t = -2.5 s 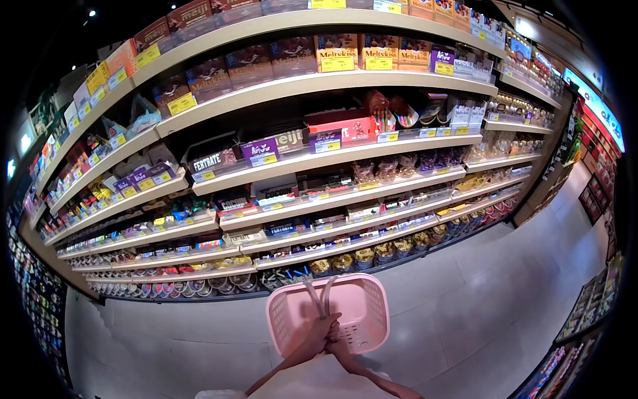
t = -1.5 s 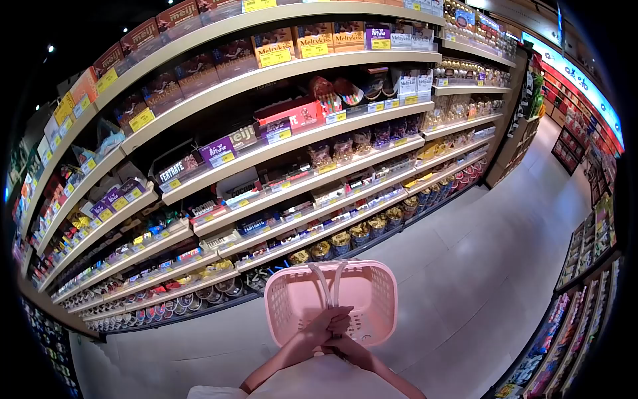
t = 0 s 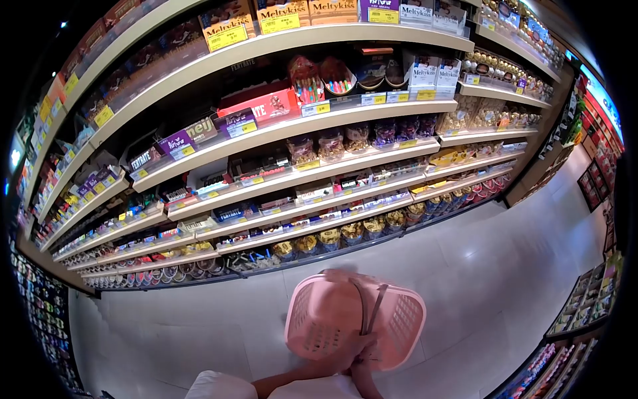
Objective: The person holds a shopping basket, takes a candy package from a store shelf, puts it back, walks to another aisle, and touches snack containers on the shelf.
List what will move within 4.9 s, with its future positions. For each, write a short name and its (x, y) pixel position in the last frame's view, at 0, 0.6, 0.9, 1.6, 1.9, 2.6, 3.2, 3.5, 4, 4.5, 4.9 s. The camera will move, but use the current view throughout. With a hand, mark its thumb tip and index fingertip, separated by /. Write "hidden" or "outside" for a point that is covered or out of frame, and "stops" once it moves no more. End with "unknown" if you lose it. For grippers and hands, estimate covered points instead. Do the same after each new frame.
pink plastic shopping basket: (354, 321) (359, 309) (352, 304) (354, 253) (356, 227) (362, 207) (363, 208) (356, 208) (346, 209) (341, 210) (337, 206)
red pack of colorful candy sticks: (307, 84) (307, 84) (307, 84) (307, 84) (307, 84) (308, 86) (310, 82) (293, 84) (267, 84) (261, 89) (233, 126)
left hand: (379, 336)/(365, 347) (382, 316)/(369, 329) (375, 308)/(362, 319) (300, 152)/(298, 147) (295, 75)/(290, 65) (301, 79)/(291, 84) (292, 59)/(299, 64) (269, 60)/(279, 66) (238, 59)/(253, 65) (233, 65)/(248, 69) (224, 91)/(240, 101)
right hand: (345, 357)/(352, 344) (353, 344)/(359, 331) (350, 340)/(354, 328) (349, 272)/(345, 281) (358, 244)/(356, 250) (359, 217)/(356, 222) (359, 211)/(355, 216) (354, 207)/(350, 214) (345, 207)/(342, 214) stops

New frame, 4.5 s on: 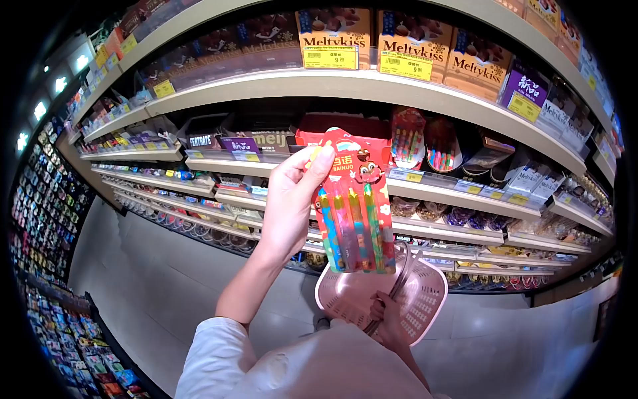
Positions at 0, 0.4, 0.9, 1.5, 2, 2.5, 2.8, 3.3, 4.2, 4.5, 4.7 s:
pink plastic shopping basket: (381, 294) (379, 288) (379, 291) (377, 292) (377, 293) (377, 292) (378, 292) (384, 293) (395, 294) (403, 295) (406, 296)
red pack of colorful candy sticks: (352, 201) (302, 228) (294, 231) (289, 235) (290, 230) (282, 234) (282, 235) (285, 236) (389, 186) (412, 140) (417, 137)
left hand: (326, 148)/(345, 155) (304, 168)/(321, 193) (292, 168)/(317, 195) (301, 166)/(312, 204) (303, 173)/(309, 195) (285, 181)/(301, 198) (294, 177)/(300, 201) (294, 182)/(304, 200) (400, 154)/(386, 160) (399, 121)/(392, 125) (404, 117)/(398, 117)

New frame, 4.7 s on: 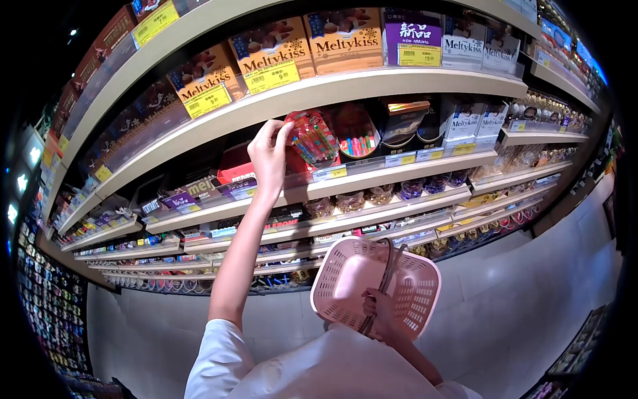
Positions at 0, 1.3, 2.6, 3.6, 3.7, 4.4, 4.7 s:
pink plastic shopping basket: (375, 287) (379, 290) (351, 326) outside outside outside (530, 389)
red pack of colorful candy sticks: (311, 138) (318, 143) (328, 131) (328, 131) (328, 131) hidden hidden
left hand: (289, 126)/(285, 128) (296, 127)/(299, 121) (362, 317)/(369, 330) outside outside outside (533, 395)/(528, 398)
right hand: (369, 289)/(366, 296) (376, 290)/(372, 296) (350, 331)/(351, 336) outside outside outside (523, 395)/(523, 398)

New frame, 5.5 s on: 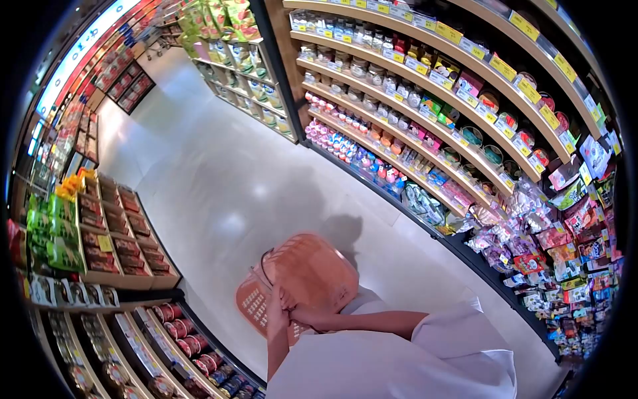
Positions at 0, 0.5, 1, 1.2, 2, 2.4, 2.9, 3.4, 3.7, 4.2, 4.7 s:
pink plastic shopping basket: (297, 284) (273, 222) (257, 205) (264, 217) (274, 251) (264, 262) (273, 286) (274, 273) (267, 253) (277, 219) (327, 171)
left hand: (278, 281)/(278, 297) (260, 210)/(253, 224) (257, 194)/(246, 202) (269, 203)/(256, 209) (274, 234)/(259, 237) (269, 244)/(264, 248) (265, 265)/(268, 257) unknown
right hand: (290, 318)/(290, 322) (256, 250)/(256, 255) (235, 222)/(233, 227) (244, 228)/(242, 234) (245, 251)/(241, 257) (235, 258)/(231, 264) (244, 278)/(240, 279) (252, 269)/(247, 275) (254, 254)/(249, 259) (265, 225)/(261, 230) (331, 160)/(310, 169)

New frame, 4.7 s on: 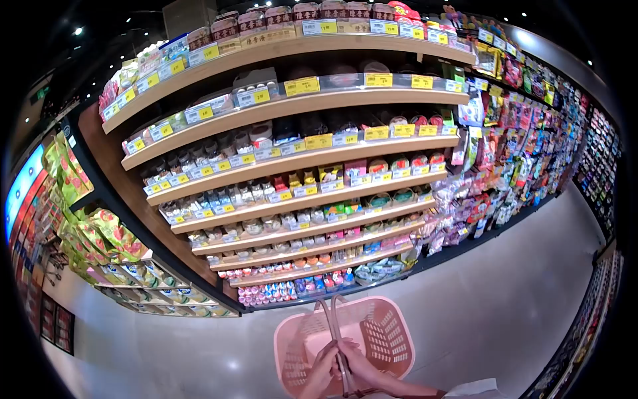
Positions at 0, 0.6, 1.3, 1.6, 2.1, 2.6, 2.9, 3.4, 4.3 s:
pink plastic shopping basket: (344, 349) (333, 232) (324, 215) (331, 209) (335, 210) (335, 207) (331, 206) (326, 208) (325, 209)
small blue patterned candy container: (346, 130) (346, 130) (346, 131) (344, 131) (343, 136) (342, 136) hidden hidden (312, 141)
left hand: (337, 344)/(348, 346) (324, 218)/(332, 230) (332, 208)/(336, 215) (335, 204)/(337, 211) (335, 206)/(341, 210) (335, 201)/(342, 206) (334, 199)/(340, 205) (328, 201)/(335, 208) (328, 202)/(334, 208)
right hand: (341, 341)/(333, 360) (343, 230)/(347, 230) (348, 130)/(347, 121) (350, 124)/(351, 123) (348, 125)/(351, 125) (346, 128)/(349, 125) (333, 122)/(334, 119) (320, 128)/(322, 120) (317, 138)/(317, 132)

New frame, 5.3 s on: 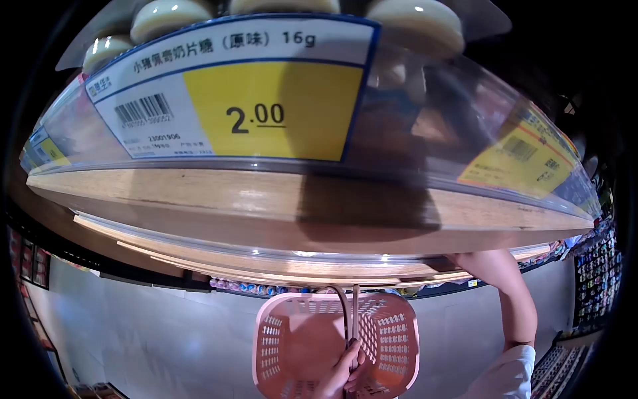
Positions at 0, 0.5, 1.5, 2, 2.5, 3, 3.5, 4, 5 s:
pink plastic shopping basket: (337, 346) (345, 356) (347, 358) (350, 360) (349, 359) (350, 360) (349, 361) (347, 362) hidden
small blue patterned candy container: (390, 235) (390, 237) (395, 232) (393, 229) (394, 233) (420, 235) (397, 239) (403, 244) (403, 244)
left hand: (354, 342)/(356, 358) (359, 345)/(363, 364) stops
right hand: (440, 248)/(442, 234) (420, 239)/(418, 225) (423, 228)/(426, 206) (425, 223)/(424, 206) (419, 234)/(423, 211) (440, 221)/(439, 212) (408, 247)/(406, 215) (417, 202)/(421, 168) (414, 237)/(417, 205)

